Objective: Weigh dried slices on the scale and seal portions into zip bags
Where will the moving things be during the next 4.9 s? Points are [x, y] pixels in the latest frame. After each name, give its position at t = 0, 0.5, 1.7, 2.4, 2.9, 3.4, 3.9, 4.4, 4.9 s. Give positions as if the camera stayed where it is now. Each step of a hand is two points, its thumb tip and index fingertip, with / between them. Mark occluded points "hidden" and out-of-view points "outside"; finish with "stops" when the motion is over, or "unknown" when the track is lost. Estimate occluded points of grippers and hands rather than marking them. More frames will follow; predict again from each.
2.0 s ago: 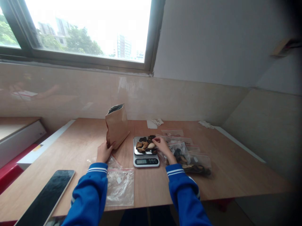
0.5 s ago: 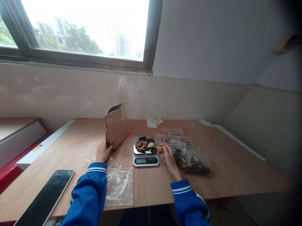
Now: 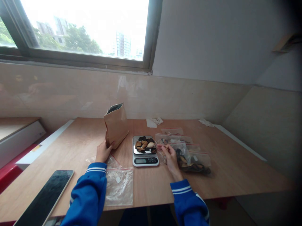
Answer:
clear zip bag with red seal: [119, 186] [119, 186] [119, 186] [107, 183] [119, 173] [124, 170] [129, 159] [126, 154] [130, 156]
left hand: [114, 142]/[111, 141] [114, 143]/[111, 140] [119, 141]/[122, 145] [131, 184]/[135, 176] [131, 178]/[134, 165] [133, 183]/[137, 168] [128, 175]/[128, 161] [133, 175]/[131, 163] [122, 161]/[125, 157]
right hand: [162, 147]/[165, 152] [158, 148]/[161, 147] [163, 150]/[158, 145] [165, 157]/[159, 154] [136, 172]/[133, 171] [136, 175]/[134, 176] [139, 186]/[133, 187] [136, 164]/[135, 167] [143, 155]/[144, 159]

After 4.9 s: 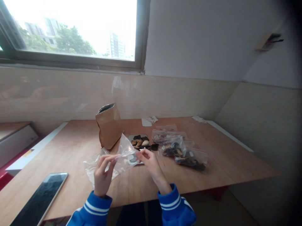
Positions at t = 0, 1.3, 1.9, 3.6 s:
left hand: [115, 161]/[118, 157] [114, 148]/[115, 147] stops
right hand: [136, 153]/[137, 158] [147, 143]/[147, 142] [140, 149]/[136, 146] [136, 140]/[130, 135]

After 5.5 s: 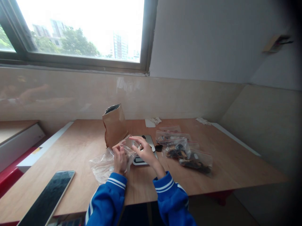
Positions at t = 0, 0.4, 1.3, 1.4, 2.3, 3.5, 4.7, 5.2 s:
clear zip bag with red seal: hidden [126, 153] [126, 154] [126, 154] [127, 154] [126, 153] [126, 150] [140, 158]
portion of dried slices: hidden [143, 142] [133, 145] [134, 144] [142, 142] [141, 143] [126, 149] [140, 163]
right hand: [134, 146]/[130, 139] [142, 148]/[141, 143] [132, 143]/[129, 135] [136, 142]/[131, 136] [144, 147]/[140, 147] [140, 141]/[138, 140] [128, 159]/[132, 147] [150, 153]/[144, 150]

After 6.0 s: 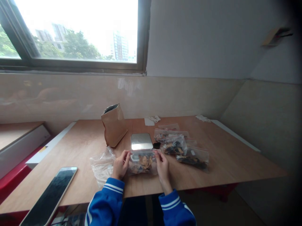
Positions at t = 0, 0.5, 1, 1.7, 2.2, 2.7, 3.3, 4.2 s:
left hand: [130, 154]/[132, 156] [129, 154]/[129, 153] [129, 154]/[129, 155] [131, 155]/[129, 153] [130, 155]/[129, 155] [131, 156]/[130, 154] [132, 156]/[131, 156] [136, 157]/[135, 157]
right hand: [157, 152]/[153, 152] [159, 153]/[152, 152] [159, 153]/[154, 152] [158, 153]/[153, 153] [154, 154]/[153, 153] [154, 155]/[152, 153] [151, 155]/[150, 154] [148, 156]/[147, 156]

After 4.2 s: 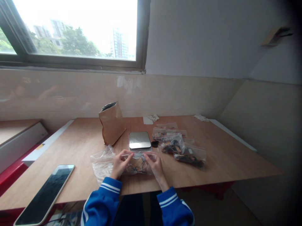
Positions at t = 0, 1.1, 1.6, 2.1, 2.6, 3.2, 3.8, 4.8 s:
left hand: [133, 155]/[132, 156] [133, 156]/[132, 156] [135, 156]/[135, 157] [136, 157]/[135, 157] [137, 158]/[137, 157] [137, 158]/[137, 159] [138, 159]/[138, 160] [127, 151]/[137, 158]
right hand: [145, 155]/[144, 154] [146, 154]/[145, 154] [144, 155]/[143, 154] [142, 157]/[143, 157] [142, 157]/[141, 155] [140, 158]/[140, 159] [140, 158]/[139, 159] [152, 152]/[142, 159]

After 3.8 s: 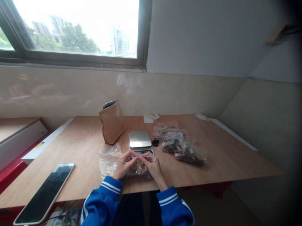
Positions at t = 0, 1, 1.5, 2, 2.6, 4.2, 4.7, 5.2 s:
brown paper pouch: [112, 122] [112, 122] [112, 122] [112, 122] [112, 122] [112, 122] [121, 130] [123, 133]
clear zip bag with red seal: [139, 165] [139, 166] [139, 167] [140, 168] [174, 150] stops
dark dried slice: [155, 143] [155, 143] [155, 143] [155, 143] [155, 143] [156, 137] [144, 138] [141, 138]
portion of dried slices: [139, 168] [139, 168] [138, 169] [140, 170] [174, 154] [174, 150] stops
left hand: [139, 157]/[138, 158] [127, 149]/[137, 157] [122, 149]/[134, 154] [123, 148]/[136, 155] [128, 149]/[137, 159] [114, 137]/[96, 132] [113, 142]/[111, 137] [112, 144]/[113, 138]
right hand: [140, 157]/[140, 158] [153, 151]/[143, 158] [158, 151]/[142, 158] [160, 149]/[147, 157] [182, 134]/[188, 131] [157, 140]/[155, 139] [148, 140]/[144, 140] [141, 134]/[136, 126]

